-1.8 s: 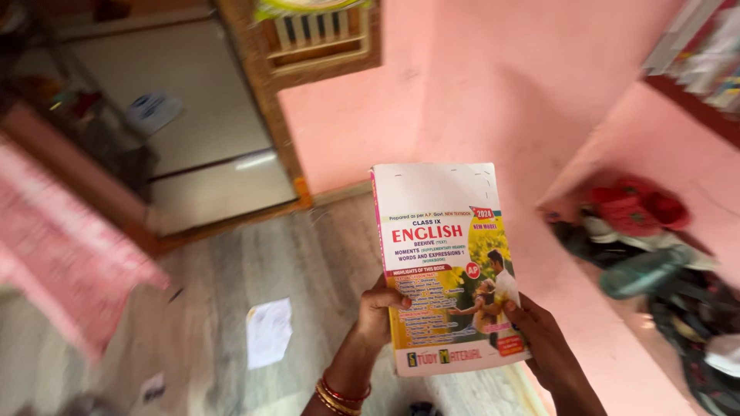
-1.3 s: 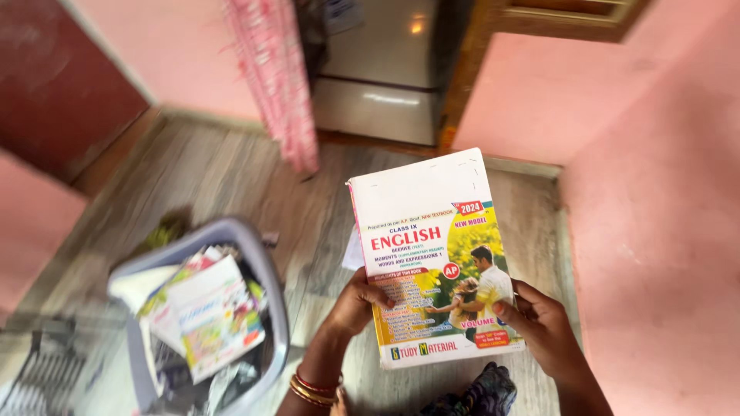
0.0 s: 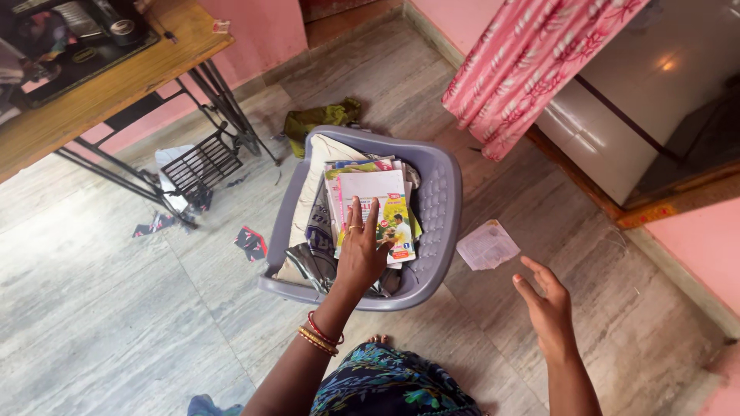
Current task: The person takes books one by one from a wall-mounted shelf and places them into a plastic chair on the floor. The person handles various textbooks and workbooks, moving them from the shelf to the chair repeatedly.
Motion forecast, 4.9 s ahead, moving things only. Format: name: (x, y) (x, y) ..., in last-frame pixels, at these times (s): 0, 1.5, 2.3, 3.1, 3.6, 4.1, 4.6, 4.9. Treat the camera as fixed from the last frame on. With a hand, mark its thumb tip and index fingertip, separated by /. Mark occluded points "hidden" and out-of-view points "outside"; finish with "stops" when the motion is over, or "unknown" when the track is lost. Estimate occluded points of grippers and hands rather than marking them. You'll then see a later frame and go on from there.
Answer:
left hand: (393, 243)/(375, 199) outside unknown
right hand: (517, 278)/(522, 259) outside unknown

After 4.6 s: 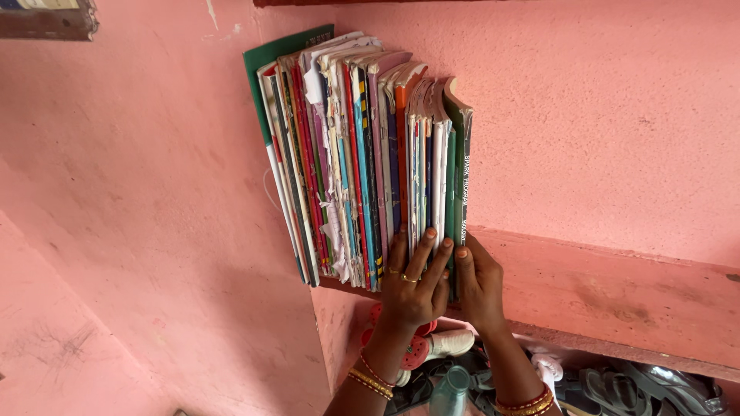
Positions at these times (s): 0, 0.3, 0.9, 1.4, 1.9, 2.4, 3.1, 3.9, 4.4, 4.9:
green Biology textbook: (462, 185) (475, 179) (478, 174) (480, 172) (466, 175) (465, 174) (466, 177) (459, 188) (427, 250) outside
left hand: (439, 268)/(448, 240) (438, 267)/(448, 240) (452, 272)/(445, 239) (445, 270)/(454, 246) (447, 267)/(453, 248) (446, 268)/(453, 249) (444, 270)/(452, 250) (440, 276)/(444, 256) (499, 346)/(463, 304) outside
right hand: (463, 245)/(451, 229) (458, 248)/(458, 238) (453, 250)/(458, 233) (453, 249)/(456, 235) (449, 250)/(451, 239) (449, 251)/(450, 240) (449, 250)/(453, 239) (454, 258)/(456, 249) (462, 353)/(456, 311) outside

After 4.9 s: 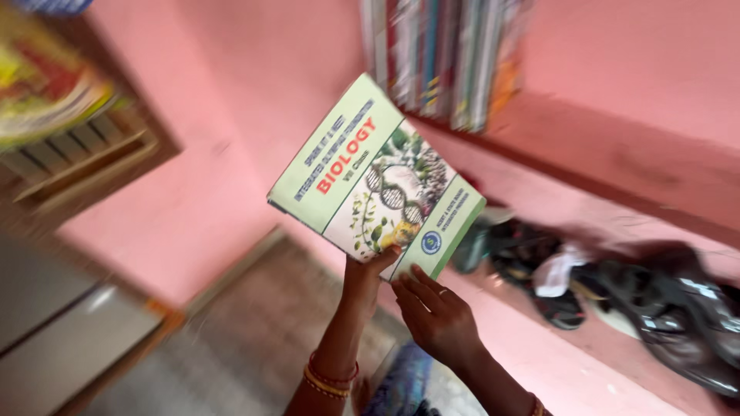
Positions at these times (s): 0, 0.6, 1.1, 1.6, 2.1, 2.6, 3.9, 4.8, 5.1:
green Biology textbook: (376, 185) (256, 315) outside outside outside outside outside hidden hidden
left hand: (396, 250)/(388, 230) (296, 386)/(282, 342) outside outside outside outside outside (352, 379)/(323, 344) (404, 282)/(385, 247)
right hand: (406, 303)/(399, 285) (355, 372)/(358, 369) outside outside outside outside outside (345, 337)/(338, 332) (411, 279)/(402, 268)

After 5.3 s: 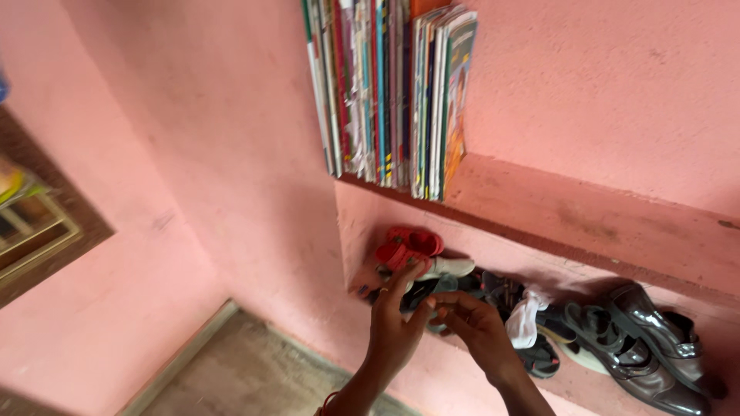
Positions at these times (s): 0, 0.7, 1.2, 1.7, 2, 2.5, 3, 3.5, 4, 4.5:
green Numeracy workbook with cartoon children: (457, 106) (457, 106) (498, 115) (497, 121) (495, 120) (491, 118) (491, 117) (486, 118) (483, 119) (478, 120)
left hand: (429, 302)/(421, 266) (454, 165)/(439, 128) (455, 174)/(454, 144) (455, 181)/(470, 168) (458, 180)/(465, 174) (446, 179)/(457, 161) (444, 181)/(453, 157) stops
right hand: (443, 312)/(433, 299) (465, 154)/(477, 130) (473, 175)/(478, 174) (480, 179)/(481, 167) (477, 180)/(477, 168) (474, 179)/(473, 169) (472, 179)/(471, 169) (470, 180)/(469, 167) (467, 180)/(466, 170) (464, 180)/(464, 170)

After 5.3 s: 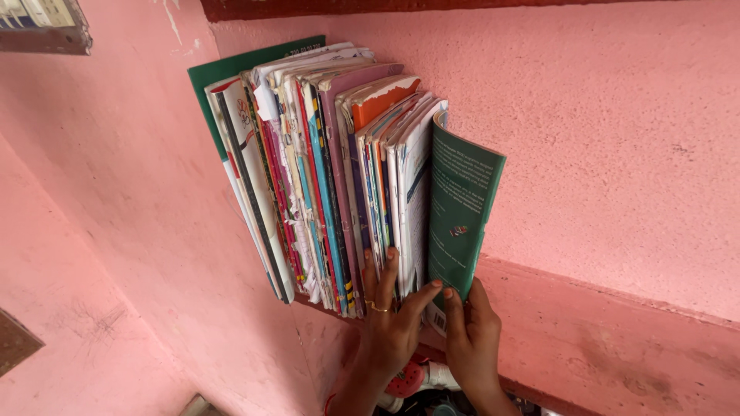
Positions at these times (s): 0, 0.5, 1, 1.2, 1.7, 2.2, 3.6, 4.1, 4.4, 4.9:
green Numeracy workbook with cartoon children: (460, 217) (474, 231) (488, 236) (501, 238) (529, 247) (563, 280) hidden hidden hidden hidden
left hand: (419, 296)/(434, 282) (410, 290)/(425, 283) (484, 348)/(444, 287) (485, 356)/(442, 285) (490, 339)/(465, 286) (490, 372)/(476, 315) unknown
right hand: (449, 292)/(446, 281) (461, 305)/(460, 289) (461, 331)/(467, 297) (469, 345)/(484, 294) (482, 350)/(495, 305) (487, 375)/(494, 339) unknown

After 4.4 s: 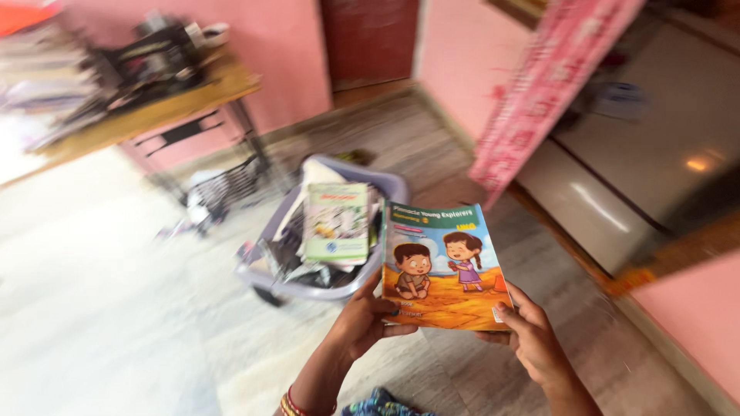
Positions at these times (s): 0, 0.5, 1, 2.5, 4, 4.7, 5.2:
green Numeracy workbook with cartoon children: (443, 266) (376, 267) (348, 196) (356, 199) hidden hidden hidden
left hand: (393, 307)/(390, 264) (348, 310)/(330, 282) (316, 238)/(301, 214) (435, 317)/(457, 272) unknown
right hand: (499, 306)/(491, 281) (436, 294)/(426, 270) (397, 226)/(396, 209) (439, 345)/(477, 309) unknown

